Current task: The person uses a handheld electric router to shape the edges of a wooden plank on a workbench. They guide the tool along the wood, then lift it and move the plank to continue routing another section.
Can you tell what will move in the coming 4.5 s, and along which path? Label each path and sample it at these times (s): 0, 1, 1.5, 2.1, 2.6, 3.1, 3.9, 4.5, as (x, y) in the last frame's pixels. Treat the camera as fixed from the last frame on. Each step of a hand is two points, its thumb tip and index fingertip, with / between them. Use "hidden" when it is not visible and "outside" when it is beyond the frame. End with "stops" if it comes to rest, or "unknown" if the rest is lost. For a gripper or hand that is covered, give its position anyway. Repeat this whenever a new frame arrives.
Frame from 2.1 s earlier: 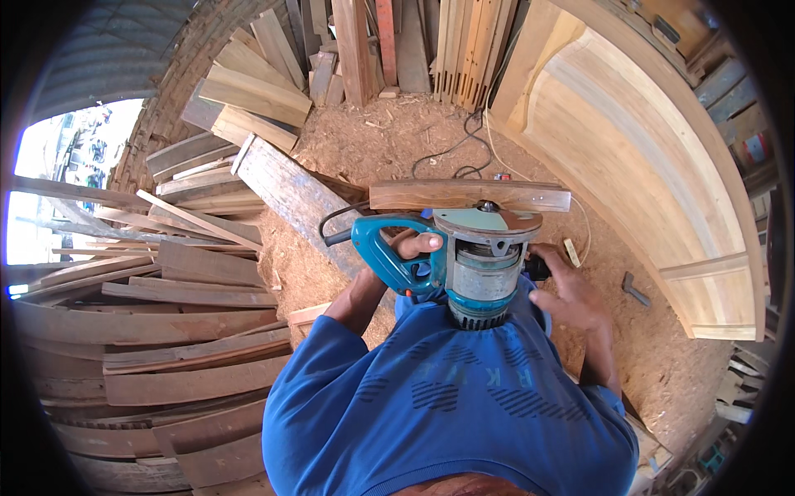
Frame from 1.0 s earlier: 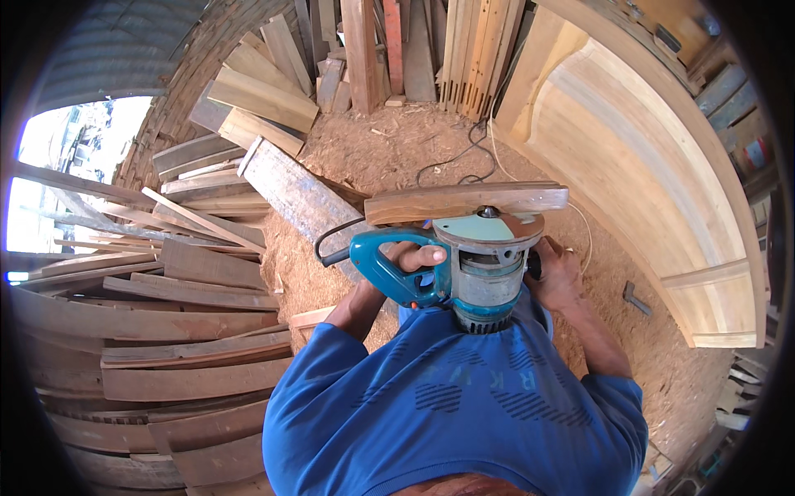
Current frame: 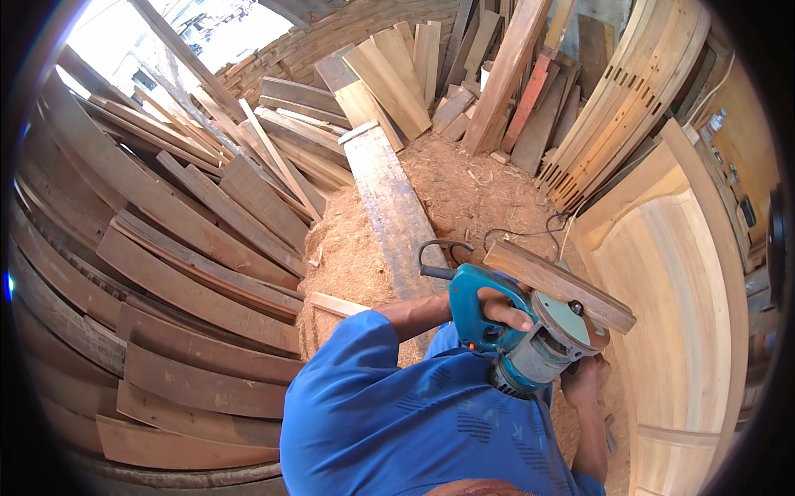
teal electric router with wooden fence: (528, 332) (529, 331) (534, 344) (522, 314) (490, 301) (493, 310) (500, 309) (501, 295)
left hand: (528, 332)/(549, 290) (532, 328)/(547, 293) (540, 364)/(546, 347) (521, 311)/(523, 293) (478, 294)/(489, 282) (472, 292)/(486, 282) (487, 279)/(500, 267) (461, 260)/(456, 253)
right hand: (566, 365)/(576, 348) (566, 356)/(577, 335) (564, 362)/(579, 336) (559, 339)/(566, 307) (521, 315)/(530, 287) (526, 342)/(535, 315) (523, 348)/(530, 318) (532, 337)/(534, 326)

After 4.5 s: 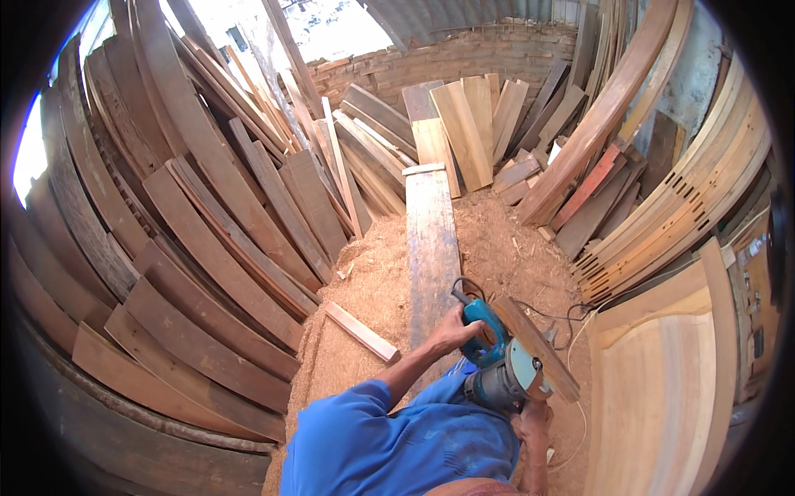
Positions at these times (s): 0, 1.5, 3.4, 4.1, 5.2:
teal electric router with wooden fence: (503, 366) (526, 375) (518, 361) (480, 300) (423, 291)
left hand: (479, 323)/(477, 315) (522, 332)/(522, 315) (389, 344)/(377, 349) (398, 358)/(386, 363) (399, 357)/(377, 364)
right hand: (517, 412)/(523, 404) (518, 409)/(531, 391) (542, 343)/(541, 342) (487, 273)/(490, 274) (376, 272)/(385, 271)

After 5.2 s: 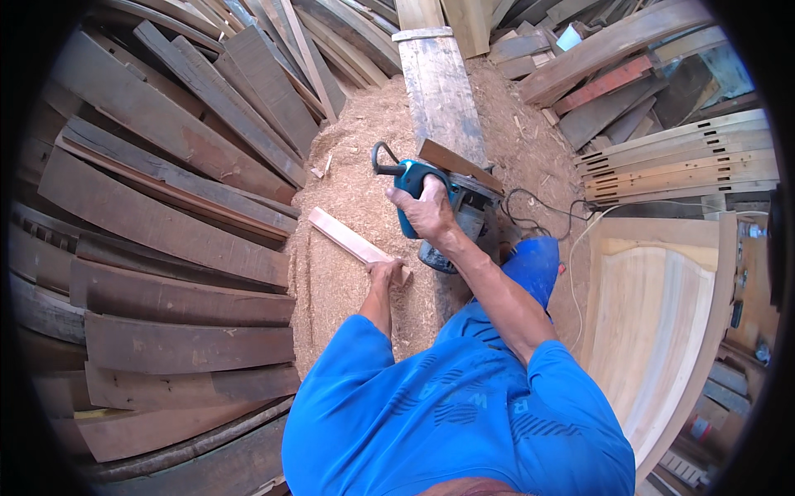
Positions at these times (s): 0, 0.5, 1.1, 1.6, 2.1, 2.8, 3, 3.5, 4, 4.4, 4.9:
teal electric router with wooden fence: (450, 211) (434, 217) (432, 218) (432, 218) (432, 218) (416, 201) (420, 201) (429, 209) (481, 226) hidden hidden
short pinkish grooved wooden plank: (358, 244) (358, 244) (352, 246) (275, 254) (625, 310) (596, 290) (593, 286) (589, 285) (658, 278) (671, 261) (676, 309)
left hand: (395, 261)/(370, 272) (392, 264)/(368, 270) (380, 266)/(372, 267) (338, 279)/(316, 246) (505, 326)/(515, 264) (381, 198)/(381, 193) (391, 200)/(395, 198) (396, 234)/(401, 231) (545, 280)/(543, 266) (638, 221)/(633, 220) (656, 260)/(650, 259)
right hand: (382, 194)/(393, 187) (375, 223)/(387, 207) (439, 266)/(437, 251) (524, 243)/(518, 230) (554, 304)/(543, 253) (567, 264)/(555, 261) (566, 263)/(555, 261) (571, 259)/(559, 257) (605, 266)/(595, 260) (597, 288)/(612, 273) (591, 331)/(595, 328)

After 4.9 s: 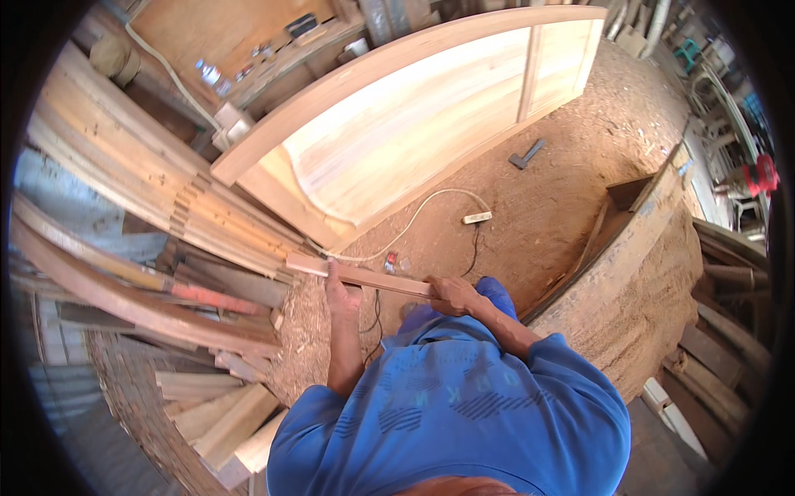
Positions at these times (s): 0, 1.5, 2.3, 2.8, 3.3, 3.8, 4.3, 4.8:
short pinkish grooved wooden plank: (360, 275) (617, 164) (631, 120) (661, 132) (675, 150) (685, 165) (679, 175) (702, 204)
left hand: (332, 261)/(336, 263) (536, 122)/(530, 125) (557, 110)/(555, 112) (586, 88)/(579, 89) (622, 86)/(617, 88) (649, 106)/(645, 107) (675, 128)/(672, 129) (698, 160)/(695, 160)
right hand: (433, 301)/(430, 285) (611, 174)/(609, 180) (632, 122)/(628, 127) (656, 132)/(653, 138) (640, 149)/(636, 152) (683, 164)/(679, 165) (677, 173)/(675, 171) (688, 184)/(688, 183)

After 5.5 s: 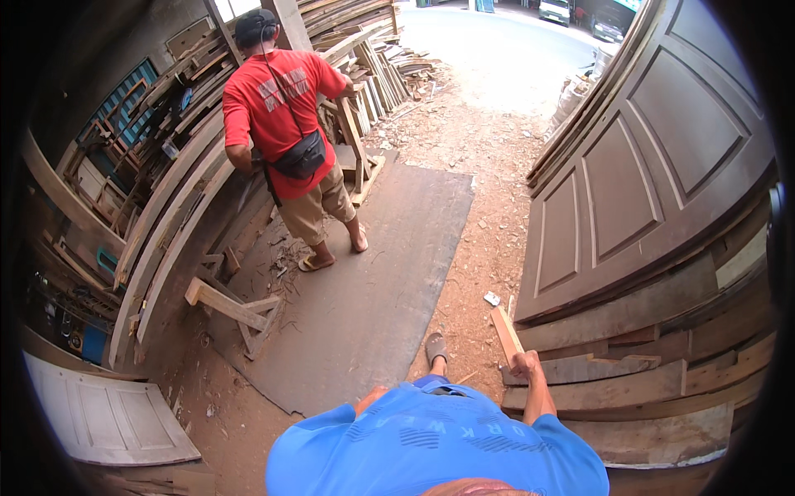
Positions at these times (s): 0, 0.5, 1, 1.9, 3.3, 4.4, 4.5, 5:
short pinkish grooved wooden plank: (508, 340) (495, 198) (468, 86) hidden hidden hidden hidden hidden
left hand: (394, 388)/(392, 392) (398, 259)/(398, 262) (407, 291)/(403, 298) (420, 273)/(417, 281) (407, 312)/(380, 298) outside outside outside
right hand: (515, 367)/(517, 368) (525, 362)/(527, 366) (474, 86)/(474, 93) (517, 258)/(517, 261) (347, 337)/(350, 333) (339, 485)/(338, 481) (340, 494)/(339, 491) outside

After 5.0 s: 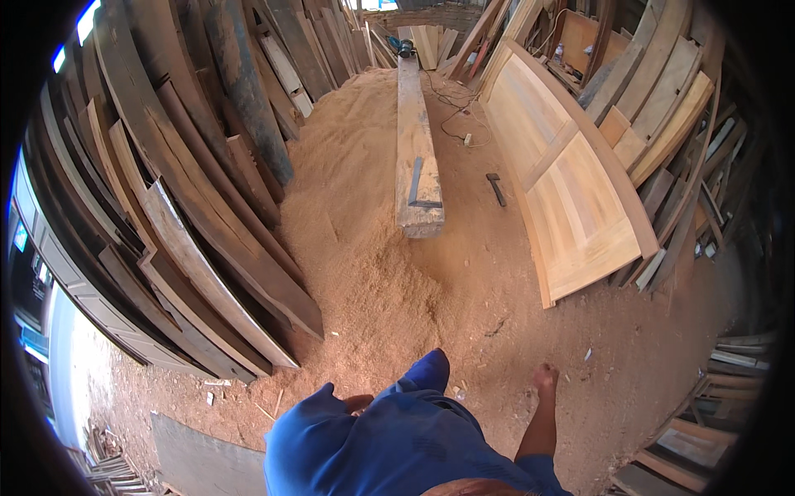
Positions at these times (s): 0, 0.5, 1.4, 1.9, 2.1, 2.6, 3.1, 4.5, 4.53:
metal try square: (415, 186) (415, 186) (415, 186) (405, 178) (399, 196) (416, 116) (421, 82) hidden hidden
left hand: (364, 389)/(358, 393) (428, 306)/(424, 317) (458, 202)/(454, 209) (413, 204)/(390, 210) (402, 219)/(386, 228) (413, 141)/(405, 146) (416, 103)/(411, 103) (400, 108)/(392, 112) (404, 107)/(396, 111)
right hand: (532, 365)/(531, 368) (522, 337)/(519, 341) (526, 188)/(525, 191) (501, 176)/(500, 179) (502, 176)/(502, 179) (474, 149)/(475, 153) (488, 135)/(487, 137) (472, 108)/(472, 110) (471, 105)/(471, 107)

